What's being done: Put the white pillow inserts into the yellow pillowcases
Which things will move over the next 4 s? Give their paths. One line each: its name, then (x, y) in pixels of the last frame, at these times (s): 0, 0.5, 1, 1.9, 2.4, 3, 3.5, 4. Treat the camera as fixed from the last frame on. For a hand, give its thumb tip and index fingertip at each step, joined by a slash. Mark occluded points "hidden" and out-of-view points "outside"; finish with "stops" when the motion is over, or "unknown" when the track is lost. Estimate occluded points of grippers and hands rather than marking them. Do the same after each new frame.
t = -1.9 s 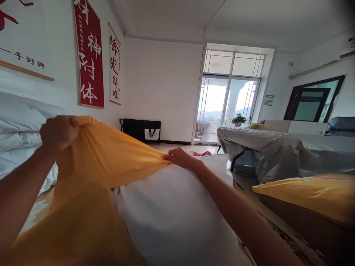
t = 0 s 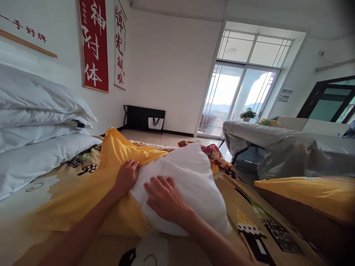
yellow pillowcase: (103, 183) (108, 184) (112, 185) (109, 181) (113, 184) (124, 193) (113, 187) (108, 189)
white pillow insert: (183, 188) (181, 185) (182, 185) (183, 187) (182, 184) (185, 168) (183, 187) (180, 206)
left hand: (137, 168)/(139, 165) (151, 213)/(142, 215) (162, 192)/(155, 194) (162, 197)/(151, 199) (161, 177)/(149, 186) (153, 164)/(142, 172) (158, 192)/(147, 201) (159, 209)/(144, 219)
right hand: (152, 195)/(148, 180) (144, 198)/(141, 186) unknown

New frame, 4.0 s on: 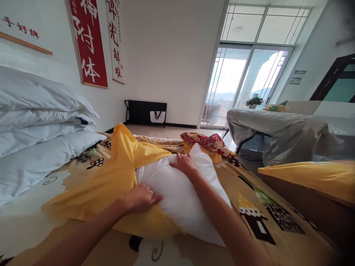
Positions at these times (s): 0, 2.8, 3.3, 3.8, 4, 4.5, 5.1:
yellow pillowcase: (114, 180) (134, 188) (131, 182) (151, 142) (155, 139) (160, 158) (155, 149)
white pillow insert: (183, 194) (212, 222) (209, 228) (210, 188) (188, 188) (176, 209) (160, 196)
left hand: (163, 196)/(149, 205) (120, 162)/(114, 152) (116, 149)/(103, 157) (122, 128)/(110, 135) (115, 136)/(115, 139) (148, 187)/(153, 177) (141, 161)/(143, 163)

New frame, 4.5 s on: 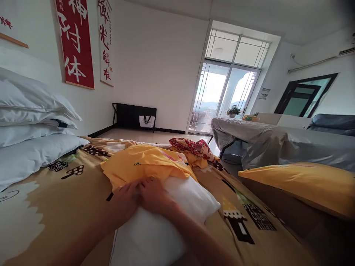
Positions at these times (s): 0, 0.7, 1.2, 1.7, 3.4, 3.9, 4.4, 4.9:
yellow pillowcase: (149, 164) (144, 155) (142, 168) (144, 182) (149, 169) (148, 168) (145, 161) (144, 165)
white pillow insert: (164, 218) (148, 205) (143, 229) (149, 244) (145, 241) stops
left hand: (135, 197)/(140, 185) (127, 168)/(130, 170) (115, 188)/(115, 174) (125, 206)/(116, 222) (70, 156)/(63, 158) (84, 164)/(86, 158) (99, 123)/(96, 124) (117, 147)/(114, 152)
right hand: (139, 197)/(136, 189) (178, 182)/(176, 183) (182, 189)/(174, 180) (188, 201)/(179, 192) (220, 129)/(217, 131) (211, 130)/(209, 133) (200, 129)/(199, 133) (176, 149)/(177, 151)

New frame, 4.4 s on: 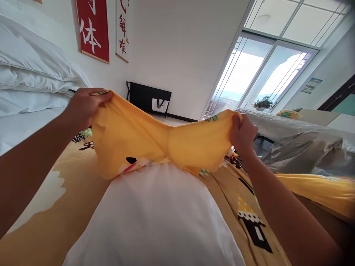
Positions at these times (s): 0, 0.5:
yellow pillowcase: (164, 146) (158, 150)
left hand: (116, 94)/(111, 96) (131, 127)/(128, 131)
right hand: (236, 117)/(232, 122) (193, 137)/(194, 139)

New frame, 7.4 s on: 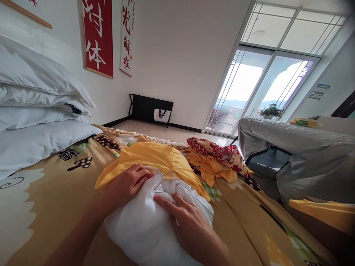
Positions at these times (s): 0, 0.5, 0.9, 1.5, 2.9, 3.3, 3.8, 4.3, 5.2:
yellow pillowcase: (153, 160) (153, 160) (155, 155) (153, 152) (158, 159) (158, 165) (162, 159) (159, 155) (162, 165)
white pillow insert: (154, 218) (154, 220) (163, 213) (181, 201) (162, 219) (182, 219) (177, 208) (176, 203) (184, 214)
left hand: (148, 176)/(152, 176) (143, 173)/(141, 174) (124, 173)/(130, 171) (131, 167)/(132, 165) (145, 171)/(140, 181) (162, 196)/(157, 206) (146, 188)/(152, 176) (143, 175)/(147, 175) (162, 198)/(156, 211)
right hand: (177, 216)/(155, 197) (173, 217)/(151, 198) (186, 198)/(170, 184) (208, 181)/(199, 171) (166, 202)/(146, 191) (186, 189)/(175, 186) (199, 181)/(190, 172) (195, 185)/(194, 177) (176, 188)/(175, 186)

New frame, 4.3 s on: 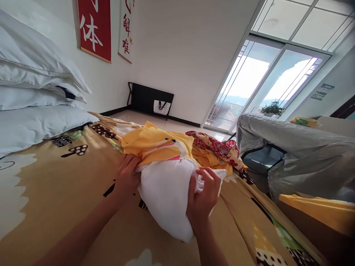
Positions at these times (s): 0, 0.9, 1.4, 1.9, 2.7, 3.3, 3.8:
yellow pillowcase: (157, 146) (159, 156) (153, 151) (154, 160) (142, 159) (129, 155) (126, 158)
white pillow insert: (172, 194) (179, 204) (170, 201) (193, 200) (152, 218) (132, 222) (128, 225)
left hand: (139, 165)/(143, 166) (157, 188)/(151, 200) (150, 170)/(151, 170) (165, 198)/(164, 208) (125, 197)/(124, 200) (150, 186)/(154, 163) (140, 172)/(147, 165)
right hand: (193, 177)/(192, 169) (172, 179)/(171, 178) (158, 191)/(160, 177) (160, 188)/(155, 174) (190, 218)/(177, 222) (131, 256)/(128, 245) (155, 197)/(150, 189)

